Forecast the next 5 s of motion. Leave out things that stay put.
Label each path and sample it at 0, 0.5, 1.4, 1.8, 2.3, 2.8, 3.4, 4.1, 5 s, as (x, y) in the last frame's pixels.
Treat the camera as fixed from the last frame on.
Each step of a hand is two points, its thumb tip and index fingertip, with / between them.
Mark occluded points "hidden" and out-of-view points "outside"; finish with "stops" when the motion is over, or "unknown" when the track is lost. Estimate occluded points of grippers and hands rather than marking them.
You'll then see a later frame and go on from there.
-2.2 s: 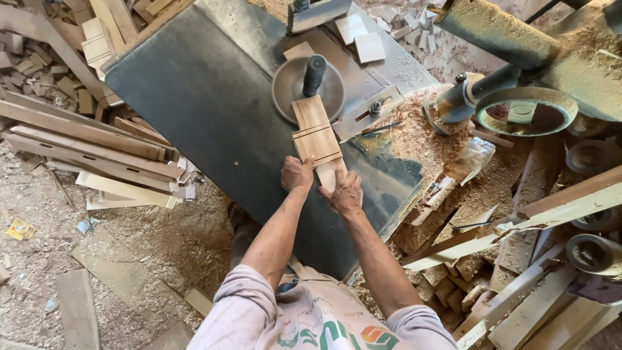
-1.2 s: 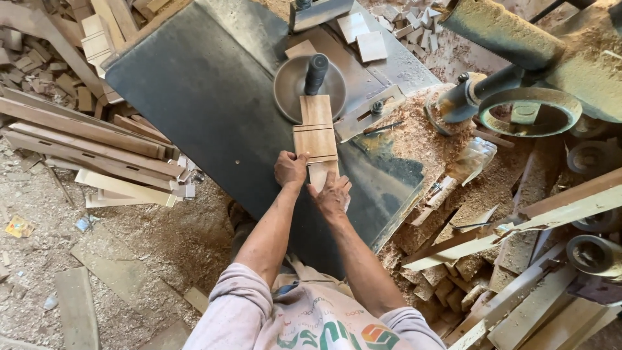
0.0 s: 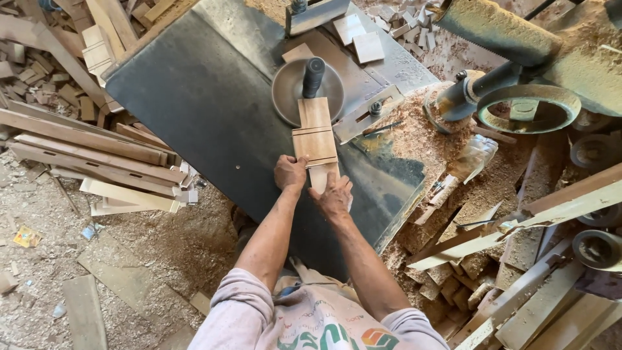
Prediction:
grooved wooden block with tenons: (316, 146) (319, 146) (332, 212) (337, 235) (332, 235) (331, 232) (329, 221) (337, 239) (344, 253)
small square wooden offcut: hidden hidden hidden hidden (316, 209) (255, 232) (332, 240) hidden hidden
left hand: (306, 157)/(296, 162) (312, 163)/(303, 167) (318, 222)/(305, 222) (312, 225)/(301, 200) (313, 215)/(306, 203) (255, 238)/(247, 238) (323, 240)/(315, 234) (305, 224)/(296, 212) (318, 258)/(318, 248)
right hand: (309, 190)/(331, 178) (324, 191)/(342, 175) (349, 255)/(359, 230) (340, 268)/(360, 230) (323, 261)/(342, 220) (321, 259)/(344, 218) (339, 239)/(340, 238) (418, 155)/(420, 144) (368, 261)/(365, 244)

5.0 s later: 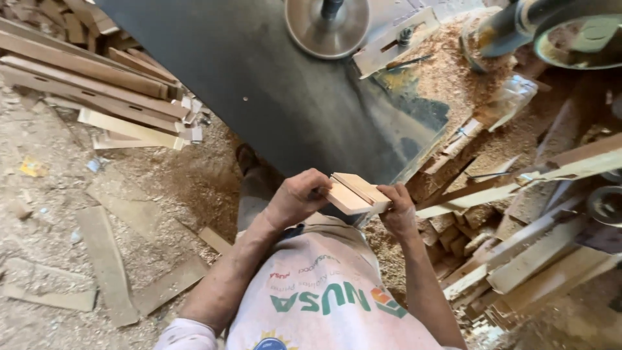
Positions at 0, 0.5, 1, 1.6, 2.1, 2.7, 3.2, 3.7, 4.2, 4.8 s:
grooved wooden block with tenons: (357, 193) (353, 214) (204, 192) (81, 192) (27, 194) outside outside outside outside outside
left hand: (331, 196)/(332, 185) (333, 219)/(333, 199) (156, 200)/(142, 191) outside outside outside (78, 243)/(69, 244) outside outside outside
right hand: (378, 204)/(377, 187) (325, 208)/(329, 197) (244, 163)/(232, 172) (108, 152)/(113, 175) (48, 145)/(82, 173) outside/(0, 144) outside outside outside outside

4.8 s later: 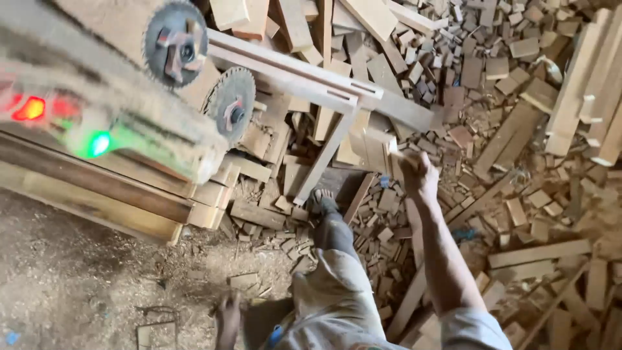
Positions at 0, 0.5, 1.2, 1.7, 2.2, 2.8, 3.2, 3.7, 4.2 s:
grooved wooden block with tenons: (379, 153) (363, 65) (351, 61) (338, 57) (353, 62) (353, 61) (338, 51) (352, 49) (391, 54)
left hand: (239, 290)/(239, 299) (256, 270)/(256, 271) (270, 266)/(271, 271) (271, 262)/(274, 266) (276, 265)/(278, 269) (274, 260)/(275, 262) (275, 260)/(276, 265) (272, 246)/(272, 251) (271, 244)/(273, 248)
right hand: (402, 162)/(408, 159) (390, 60)/(394, 55) (371, 49)/(376, 38) (343, 44)/(341, 28) (380, 57)/(392, 47) (377, 54)/(385, 34) (361, 39)/(357, 18) (386, 49)/(390, 49) (425, 55)/(428, 48)

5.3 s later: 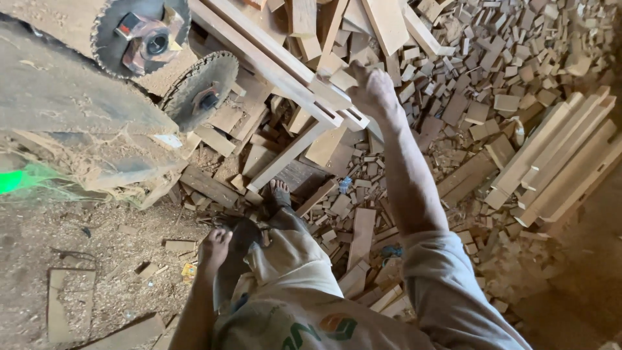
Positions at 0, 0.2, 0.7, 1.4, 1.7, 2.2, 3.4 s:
grooved wooden block with tenons: (332, 92) (319, 121) (332, 177) (371, 142) (390, 123) (378, 116) (358, 92)
left hand: (232, 232)/(225, 232) (258, 208)/(248, 203) (305, 189)/(300, 192) (303, 221)/(314, 191) (220, 235)/(208, 233) (227, 262)/(220, 262) (221, 258)/(216, 259)
right hand: (351, 95)/(351, 80) (350, 141)/(356, 129) (353, 189)/(356, 185) (389, 171)/(391, 167) (413, 141)/(416, 133) (408, 126)/(414, 110) (379, 88)/(371, 73)

